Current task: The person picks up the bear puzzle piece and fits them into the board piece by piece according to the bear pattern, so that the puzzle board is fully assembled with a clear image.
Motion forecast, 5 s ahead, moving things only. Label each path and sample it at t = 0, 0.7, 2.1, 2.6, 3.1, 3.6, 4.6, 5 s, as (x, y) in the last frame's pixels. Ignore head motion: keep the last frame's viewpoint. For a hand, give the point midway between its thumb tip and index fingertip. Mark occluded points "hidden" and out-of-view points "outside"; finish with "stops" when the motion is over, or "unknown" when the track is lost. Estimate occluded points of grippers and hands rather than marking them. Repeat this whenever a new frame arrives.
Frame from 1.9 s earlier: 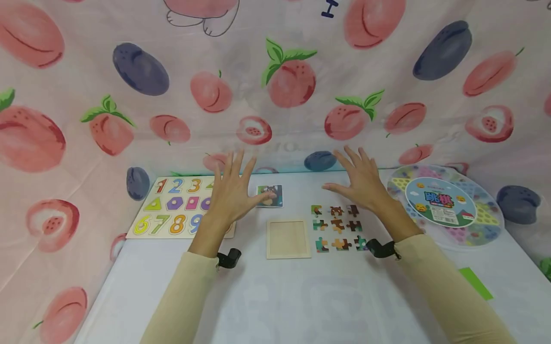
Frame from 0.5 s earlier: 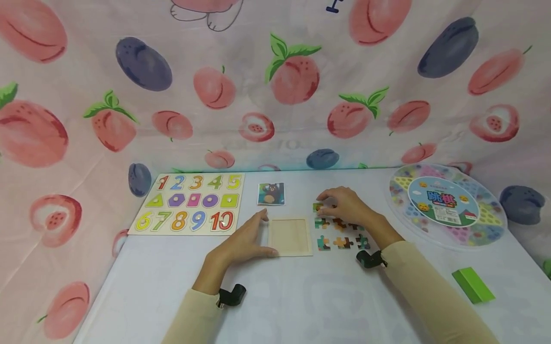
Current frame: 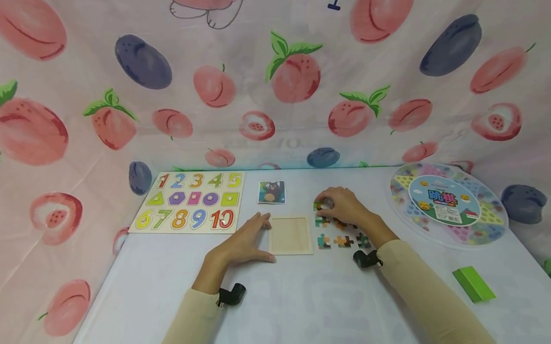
green corner jigsaw piece: (318, 206) (318, 205) (288, 218) (281, 224) (278, 223) stops
right hand: (317, 209) (317, 210) (290, 217) (282, 225) (279, 225) (279, 225) (280, 223) (283, 217)

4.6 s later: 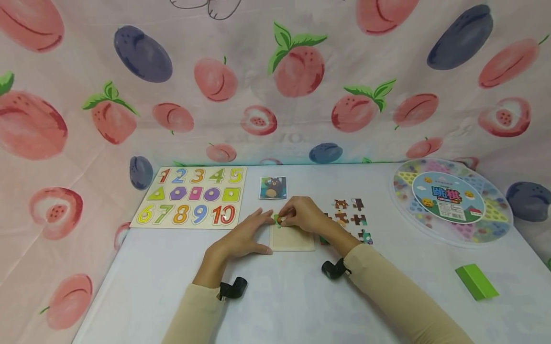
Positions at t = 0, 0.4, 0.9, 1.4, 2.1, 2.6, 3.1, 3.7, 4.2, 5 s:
bear face jigsaw piece: (341, 204) (341, 204) (341, 204) (341, 204) (341, 204) (340, 203) (340, 195) (333, 199) (318, 205) (290, 217)
right hand: (282, 219) (285, 213) (316, 194) (341, 193) (342, 203) (342, 204) (342, 195) (335, 199) (320, 206) (291, 218)

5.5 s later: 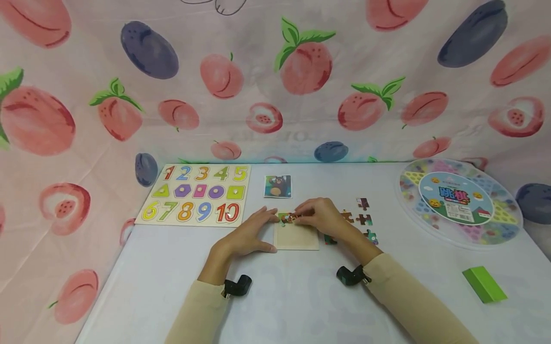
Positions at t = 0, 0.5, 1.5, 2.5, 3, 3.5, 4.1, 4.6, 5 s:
right hand: (295, 218) (296, 218) (296, 219) (313, 203) (348, 191) (361, 200) (363, 204) stops

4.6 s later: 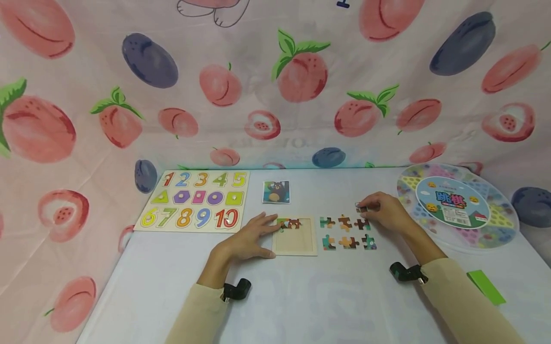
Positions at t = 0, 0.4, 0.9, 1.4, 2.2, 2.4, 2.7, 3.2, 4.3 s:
dark corner jigsaw piece: (362, 208) (363, 208) (355, 199) (332, 206) (305, 220) stops
right hand: (361, 210) (361, 210) (354, 200) (332, 206) (305, 222) (304, 224) stops

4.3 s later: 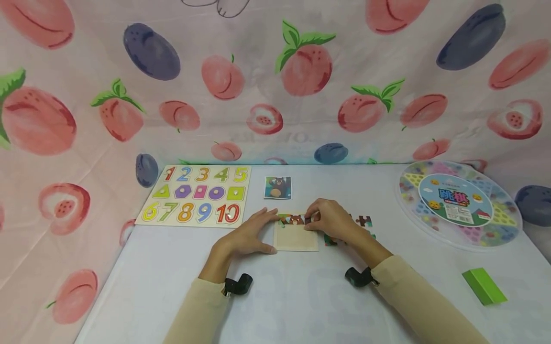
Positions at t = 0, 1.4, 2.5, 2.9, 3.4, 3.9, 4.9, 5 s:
teal edge jigsaw piece: (328, 219) (328, 219) (328, 219) (328, 219) (327, 218) (321, 217) (297, 223) (295, 225)
right hand: (306, 224) (321, 209) (331, 219) (331, 220) (330, 221) (325, 215) (301, 224) (299, 225)

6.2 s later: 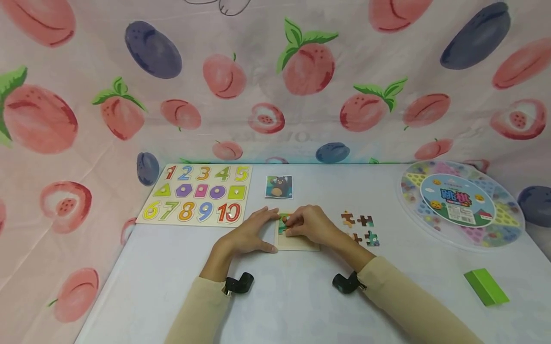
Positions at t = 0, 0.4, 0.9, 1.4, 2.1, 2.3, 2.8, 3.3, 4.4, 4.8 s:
right hand: (287, 230) (287, 231) (287, 231) (287, 231) (304, 214) (320, 209) (345, 209) (347, 218) stops

